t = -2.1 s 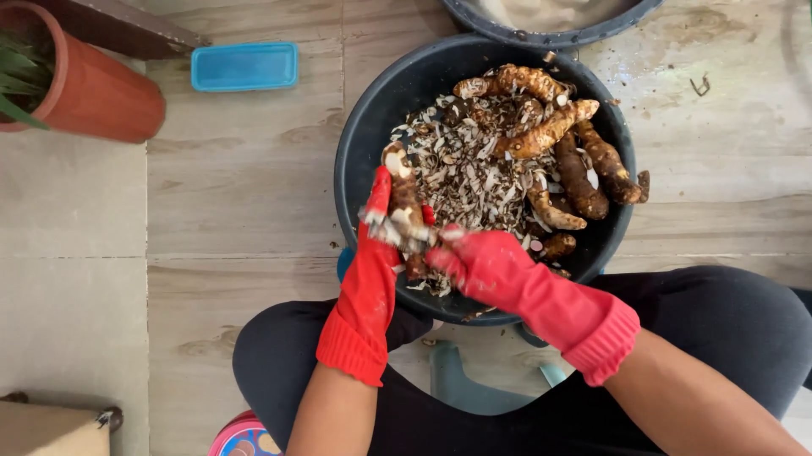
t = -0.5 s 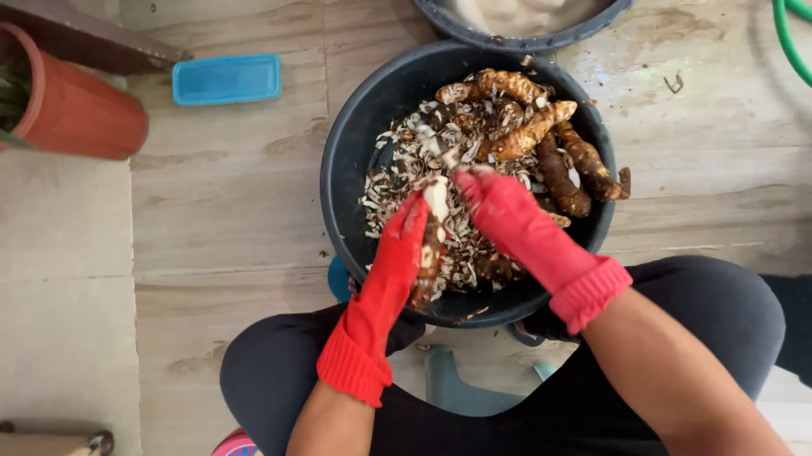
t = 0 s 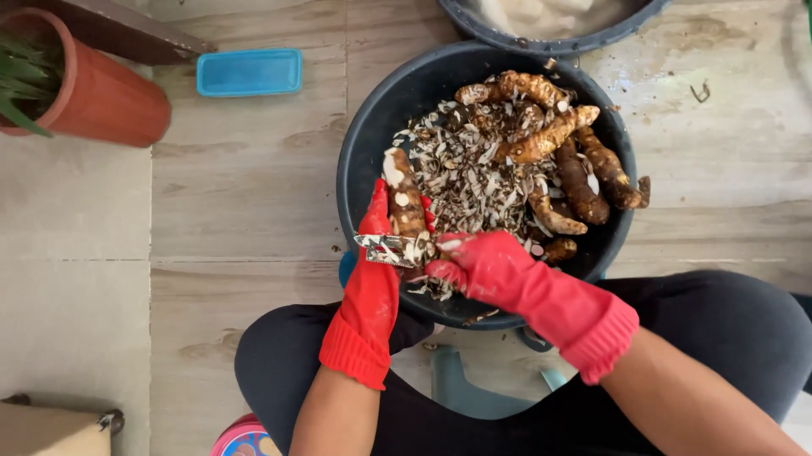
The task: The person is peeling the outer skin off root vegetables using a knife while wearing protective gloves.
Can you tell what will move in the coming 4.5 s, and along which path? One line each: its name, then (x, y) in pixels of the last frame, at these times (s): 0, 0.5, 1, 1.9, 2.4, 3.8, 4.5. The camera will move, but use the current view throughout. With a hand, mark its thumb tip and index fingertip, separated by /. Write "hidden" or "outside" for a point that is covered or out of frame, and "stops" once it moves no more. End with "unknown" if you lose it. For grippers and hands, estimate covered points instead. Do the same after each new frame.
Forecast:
long tapered root vegetable: (406, 213) (379, 202) (417, 218) (428, 222) (433, 231) (419, 211) (442, 229)
yellow-handled peeler knife: (425, 250) (432, 239) (436, 199) (468, 181) (460, 167) (462, 175) (478, 155)
left hand: (377, 167)/(399, 190) (341, 173)/(391, 175) (399, 187)/(424, 209) (411, 186)/(432, 187) (398, 190)/(434, 192) (411, 187)/(432, 191) (448, 193)/(466, 206)
right hand: (434, 273)/(440, 249) (439, 262)/(445, 253) (439, 224)/(448, 225) (471, 184)/(474, 183) (465, 200)/(471, 195) (469, 189)/(471, 188) (479, 163)/(477, 180)

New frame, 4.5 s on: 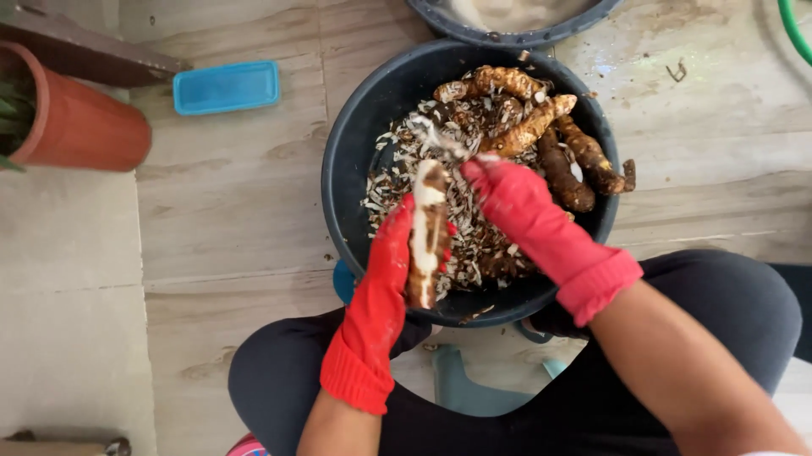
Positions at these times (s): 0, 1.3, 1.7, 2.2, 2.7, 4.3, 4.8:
long tapered root vegetable: (429, 233) (424, 224) (402, 212) (406, 215) (421, 230) (411, 228) (423, 230)
yellow-handled peeler knife: (459, 155) (441, 169) (439, 199) (452, 166) (448, 185) (434, 182) (450, 166)
left hand: (431, 197)/(452, 208) (416, 201)/(409, 182) (386, 190)/(376, 167) (456, 145)/(473, 134) (445, 251)/(469, 261) (417, 214)/(439, 227) (391, 226)/(428, 236)
right hand: (461, 163)/(461, 179) (457, 180)/(462, 179) (437, 214)/(448, 196) (440, 200)/(456, 200) (443, 206)/(459, 214) (445, 214)/(450, 195) (449, 187)/(455, 197)

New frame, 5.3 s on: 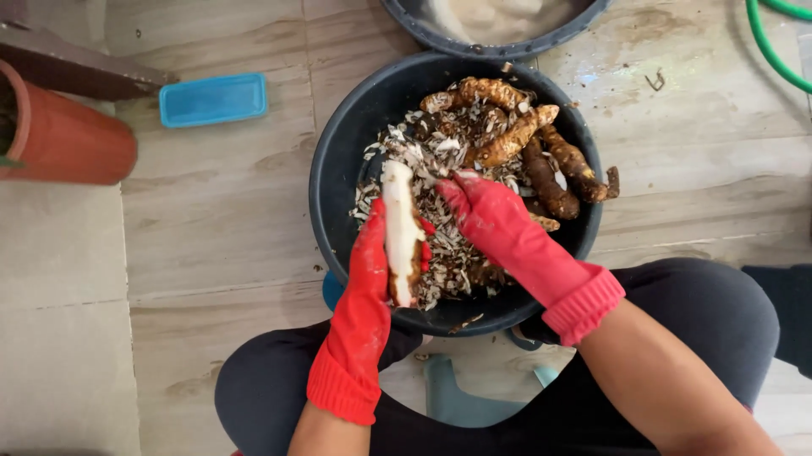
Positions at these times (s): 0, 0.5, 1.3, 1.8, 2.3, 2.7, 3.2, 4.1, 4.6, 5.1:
long tapered root vegetable: (402, 234) (374, 220) (410, 227) (405, 232) (404, 227) (402, 219) (395, 214) (391, 203) (392, 206) (399, 209)
yellow-handled peeler knife: (448, 172) (400, 246) (434, 178) (437, 170) (462, 153) (425, 185) (420, 199) (410, 230) (415, 215) (443, 172)
left hand: (374, 203)/(424, 227) (376, 192)/(410, 202) (365, 256)/(377, 281) (384, 257)/(386, 269) (336, 241)/(366, 249) (352, 203)/(389, 222) (362, 188)/(407, 205) (389, 193)/(420, 201) (367, 227)/(403, 221) (380, 180)/(404, 177)
right hand: (438, 189)/(448, 180) (427, 230)/(422, 225) (443, 204)/(450, 198) (448, 195)/(455, 196) (471, 171)/(473, 176) (427, 210)/(438, 219) (434, 212)/(433, 224) (423, 240)/(429, 236) (425, 234)/(437, 231) (448, 186)/(465, 206)

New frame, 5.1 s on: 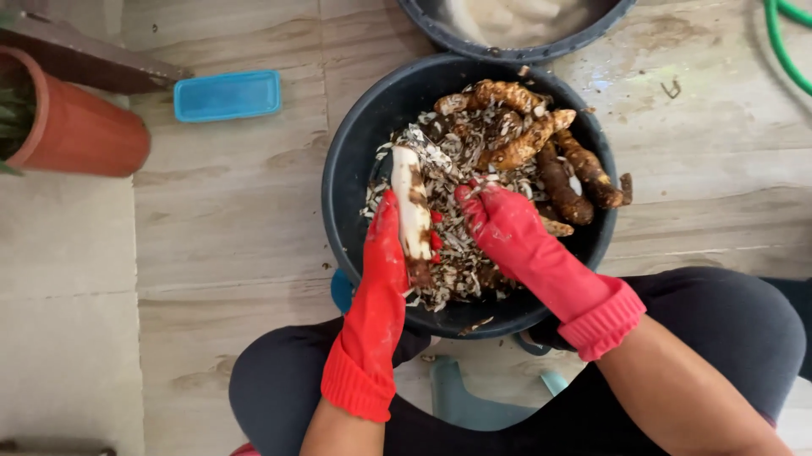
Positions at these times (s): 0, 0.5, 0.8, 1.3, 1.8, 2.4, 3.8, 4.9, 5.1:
long tapered root vegetable: (414, 215) (390, 200) (395, 203) (394, 205) (413, 206) (430, 220) (422, 230) (419, 211) (435, 223)
yellow-handled peeler knife: (459, 179) (426, 235) (427, 226) (430, 227) (441, 207) (451, 185) (442, 192) (431, 216) (476, 147)
left hand: (397, 186)/(420, 182) (378, 172)/(401, 163) (377, 192)/(398, 177) (370, 189)/(391, 187) (382, 222)/(403, 211) (402, 195)/(415, 189) (399, 191)/(419, 185) (396, 211)/(389, 188) (411, 201)/(413, 175)
right hand: (464, 193)/(480, 213) (435, 256)/(462, 257) (432, 251)/(456, 247) (439, 247)/(449, 246) (454, 220)/(463, 234) (455, 210)/(458, 235) (451, 221)/(450, 233) (448, 249)/(449, 238) (486, 177)/(473, 171)

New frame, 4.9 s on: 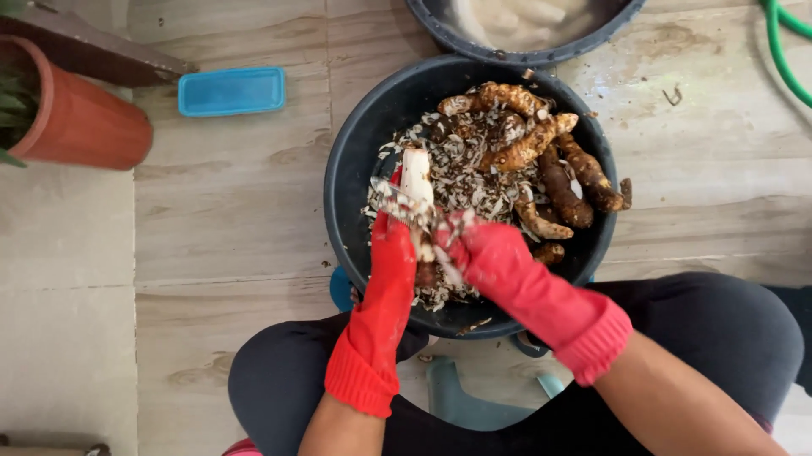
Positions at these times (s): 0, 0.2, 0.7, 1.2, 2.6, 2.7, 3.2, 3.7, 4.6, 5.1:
long tapered root vegetable: (420, 215) (435, 228) (418, 220) (422, 217) (411, 200) (418, 200) (411, 198) (410, 200) (418, 201) (408, 200)
yellow-handled peeler knife: (433, 220) (478, 154) (438, 231) (434, 228) (430, 220) (434, 224) (432, 230) (483, 192) (440, 221) (436, 224)
left hand: (397, 215)/(391, 192) (413, 205)/(415, 180) (376, 231)/(381, 227) (418, 207)/(425, 183) (421, 197)/(409, 171) (424, 198)/(412, 171) (440, 197)/(402, 167) (418, 176)/(424, 174) (396, 198)/(410, 197) (384, 202)/(409, 213)
right hand: (449, 254)/(450, 243) (487, 183)/(475, 177) (452, 243)/(451, 241) (454, 236)/(456, 226) (647, 280)/(669, 191) (623, 284)/(642, 196) (447, 268)/(451, 210) (491, 226)/(485, 204) (460, 224)/(461, 225) (453, 237)/(454, 223)

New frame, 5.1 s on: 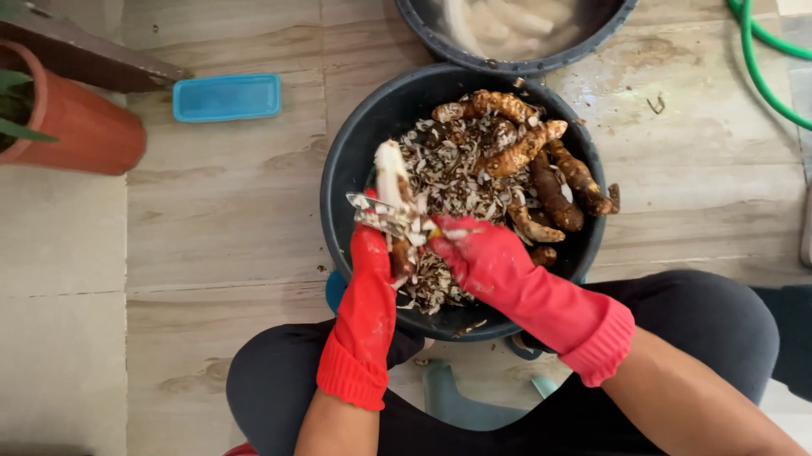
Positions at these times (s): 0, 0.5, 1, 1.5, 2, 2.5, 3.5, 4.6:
long tapered root vegetable: (397, 205) (407, 210) (417, 217) (411, 213) (405, 200) (417, 221) (423, 203) (399, 205)
yellow-handled peeler knife: (425, 228) (425, 212) (437, 187) (430, 197) (427, 220) (442, 186) (475, 150) (450, 201)
left hand: (374, 207)/(399, 217) (397, 199)/(438, 219) (391, 187)/(431, 203) (391, 217)/(406, 208) (383, 219)/(393, 206) (391, 219)/(422, 228) (440, 224)/(410, 184) (404, 218)/(385, 195)
right hand: (442, 241)/(443, 227) (441, 224)/(441, 216) (440, 210)/(446, 207) (438, 214)/(437, 196) (449, 222)/(438, 218) (447, 206)/(451, 201) (489, 162)/(480, 179) (463, 220)/(469, 209)

